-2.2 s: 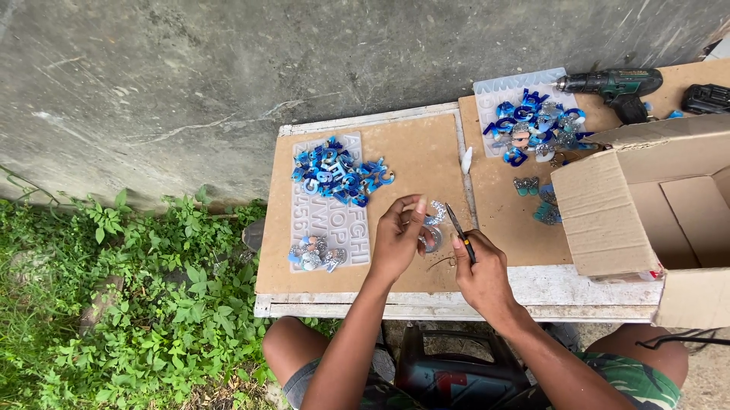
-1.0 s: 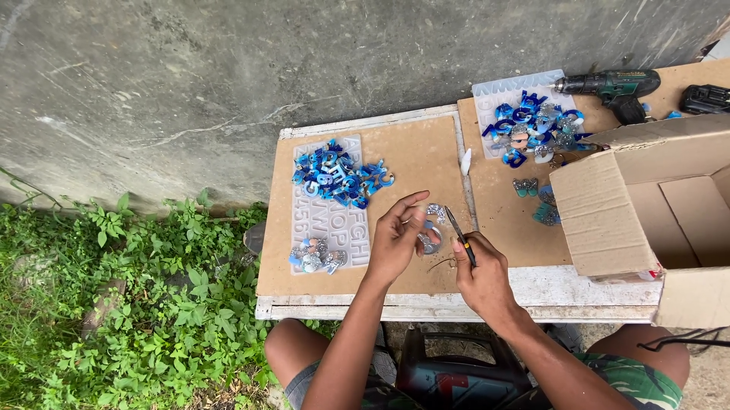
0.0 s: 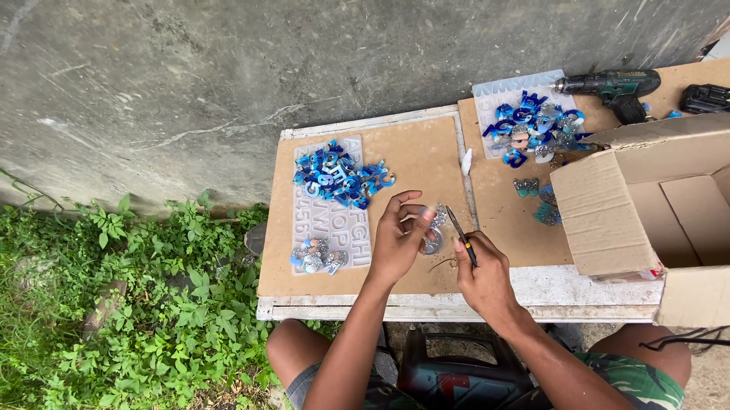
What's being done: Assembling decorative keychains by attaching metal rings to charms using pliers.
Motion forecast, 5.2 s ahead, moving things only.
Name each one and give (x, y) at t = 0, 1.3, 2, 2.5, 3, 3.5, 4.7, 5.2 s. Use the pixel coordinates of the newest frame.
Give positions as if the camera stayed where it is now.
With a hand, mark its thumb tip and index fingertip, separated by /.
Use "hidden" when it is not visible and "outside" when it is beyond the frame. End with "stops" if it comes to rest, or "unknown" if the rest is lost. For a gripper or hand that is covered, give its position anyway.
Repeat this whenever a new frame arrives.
left hand: (428, 211)/(422, 199) (434, 212)/(424, 190) (442, 225)/(429, 197) (439, 221)/(432, 211) (418, 200)/(432, 213) (427, 205)/(430, 208) (433, 212)/(429, 199) (438, 220)/(430, 204)

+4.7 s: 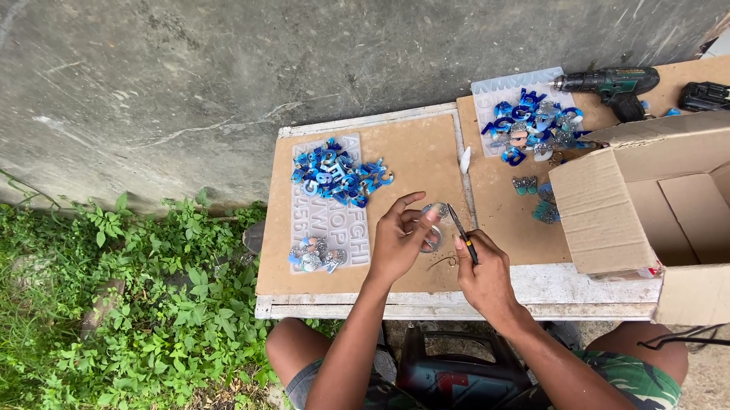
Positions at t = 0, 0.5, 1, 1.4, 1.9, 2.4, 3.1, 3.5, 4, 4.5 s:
left hand: (432, 212)/(428, 199) (437, 220)/(429, 204) (412, 201)/(435, 217) (419, 204)/(432, 219) (424, 213)/(429, 220) (433, 232)/(424, 208) (430, 226)/(422, 200) (414, 212)/(429, 220) (413, 210)/(427, 230) (421, 216)/(434, 222)

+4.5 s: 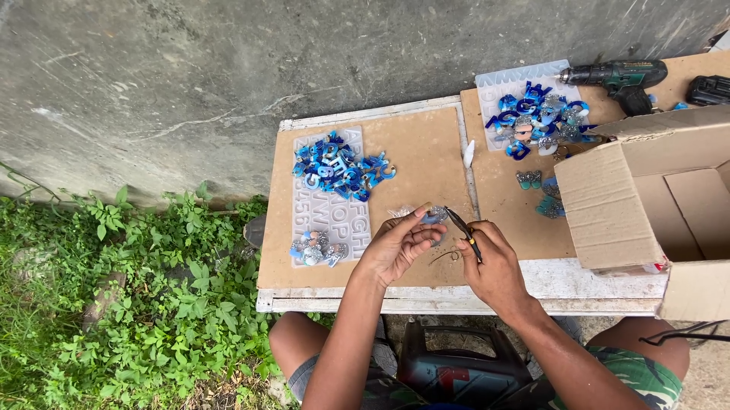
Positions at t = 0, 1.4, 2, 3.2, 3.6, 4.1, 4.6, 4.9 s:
black and yellow pliers: (468, 233) (470, 234) (485, 219) (471, 226) (472, 227) (474, 232) stops
blue and silver glitter letter charm: (432, 214) (435, 218) (425, 211) (436, 221) (436, 222) (438, 227) stops
left hand: (424, 210)/(436, 216) (431, 226)/(430, 204) (434, 219)/(420, 196) (430, 217)/(431, 204) (431, 218)/(434, 205) (435, 220)/(439, 209) (437, 224)/(442, 212) (438, 225)/(439, 211)
right hand: (459, 240)/(466, 251) (461, 239)/(466, 250) (482, 222)/(474, 237) (473, 228)/(460, 241) (475, 230)/(465, 243) (470, 237)/(476, 253) stops

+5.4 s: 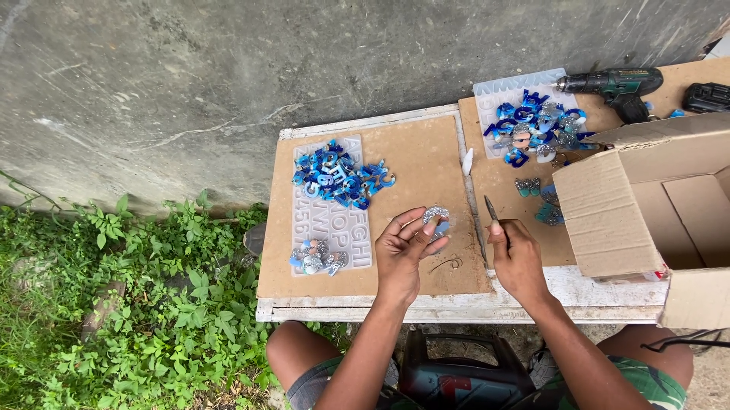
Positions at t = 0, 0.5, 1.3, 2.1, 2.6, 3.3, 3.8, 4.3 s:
black and yellow pliers: (498, 225) (520, 228) stops
blue and silver glitter letter charm: (436, 220) (433, 217) (398, 232) (399, 234) (400, 234) (404, 235) (428, 230) (434, 230)
thin bent wire tool: (446, 263) (446, 263) (436, 259) (446, 241) (444, 241) (449, 234) (444, 224) (453, 228)
left hand: (432, 225)/(424, 209) (427, 222)/(418, 205) (394, 237)/(391, 226) (394, 239)/(391, 225) (396, 240)/(393, 226) (397, 237)/(399, 224) (419, 234)/(424, 216) (424, 233)/(429, 215)
right hand: (498, 223)/(492, 243) (507, 234)/(524, 236) (444, 262)/(444, 250) (452, 242)/(453, 243) (447, 244)/(449, 244) (455, 231)/(453, 234) (462, 226)/(454, 225) (468, 226)/(459, 226)

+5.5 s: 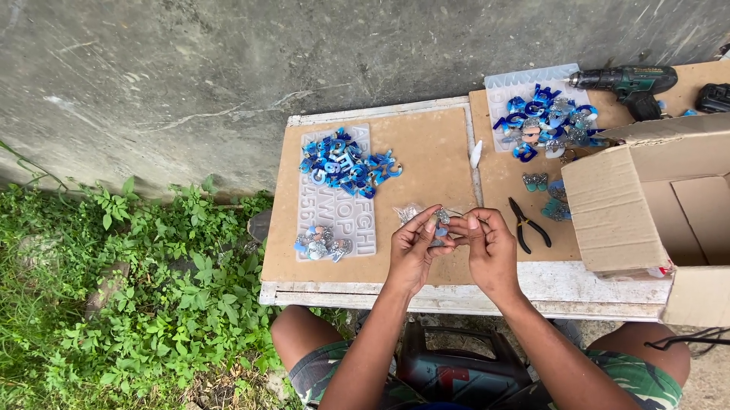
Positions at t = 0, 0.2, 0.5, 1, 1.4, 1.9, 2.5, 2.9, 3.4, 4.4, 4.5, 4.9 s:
blue and silver glitter letter charm: (441, 221) (425, 213) (418, 215) (421, 217) (427, 220) (432, 221) (432, 222) (431, 222) (430, 225) (418, 246) stops
thin bent wire tool: (463, 215) (464, 216) (457, 238) (452, 238) (456, 220) (455, 215) (454, 216) (453, 216) (453, 219) (455, 239) stops
left hand: (434, 224)/(437, 207) (424, 217)/(420, 202) (417, 221)/(415, 215) (419, 227)/(420, 222) (422, 225)/(423, 222) (428, 223)/(431, 220) (432, 226)/(432, 221) (430, 227)/(431, 221) (433, 229)/(433, 224) (425, 250)/(420, 245) stops
right hand: (477, 218)/(469, 217) (476, 220)/(469, 221) (462, 237)/(460, 242) (455, 243)/(453, 243) (467, 224)/(460, 225) (463, 219)/(458, 219) (462, 220)/(457, 219) (460, 222)/(455, 221) (461, 224)/(457, 222) (459, 242)/(456, 244) stops

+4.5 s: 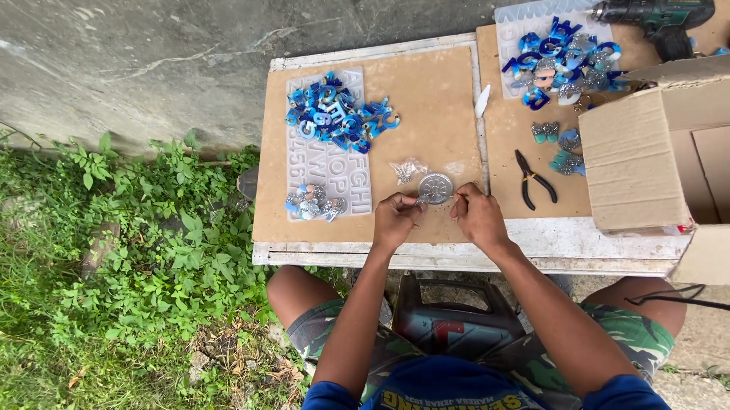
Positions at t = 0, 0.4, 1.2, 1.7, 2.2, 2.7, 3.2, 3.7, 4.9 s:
blue and silver glitter letter charm: (419, 203) (420, 203) (433, 185) (436, 185) (436, 185) (437, 184) (435, 185) (414, 193) (424, 193)
thin bent wire tool: (455, 196) (455, 197) (454, 177) (455, 177) (455, 177) (455, 178) (453, 178) (461, 193) (451, 207)
left hand: (424, 208)/(419, 204) (427, 206)/(422, 200) (424, 191)/(425, 180) (427, 192)/(429, 179) (426, 193)/(430, 180) (427, 194)/(430, 180) (424, 194)/(428, 181) (413, 198)/(412, 188) (427, 201)/(420, 195)
right hand: (458, 199)/(454, 200) (459, 201)/(454, 203) (466, 178)/(453, 179) (466, 179)/(453, 180) (464, 180)/(451, 181) (464, 181)/(450, 183) (464, 182)/(451, 184) (465, 191)/(460, 196) (457, 206)/(456, 196)

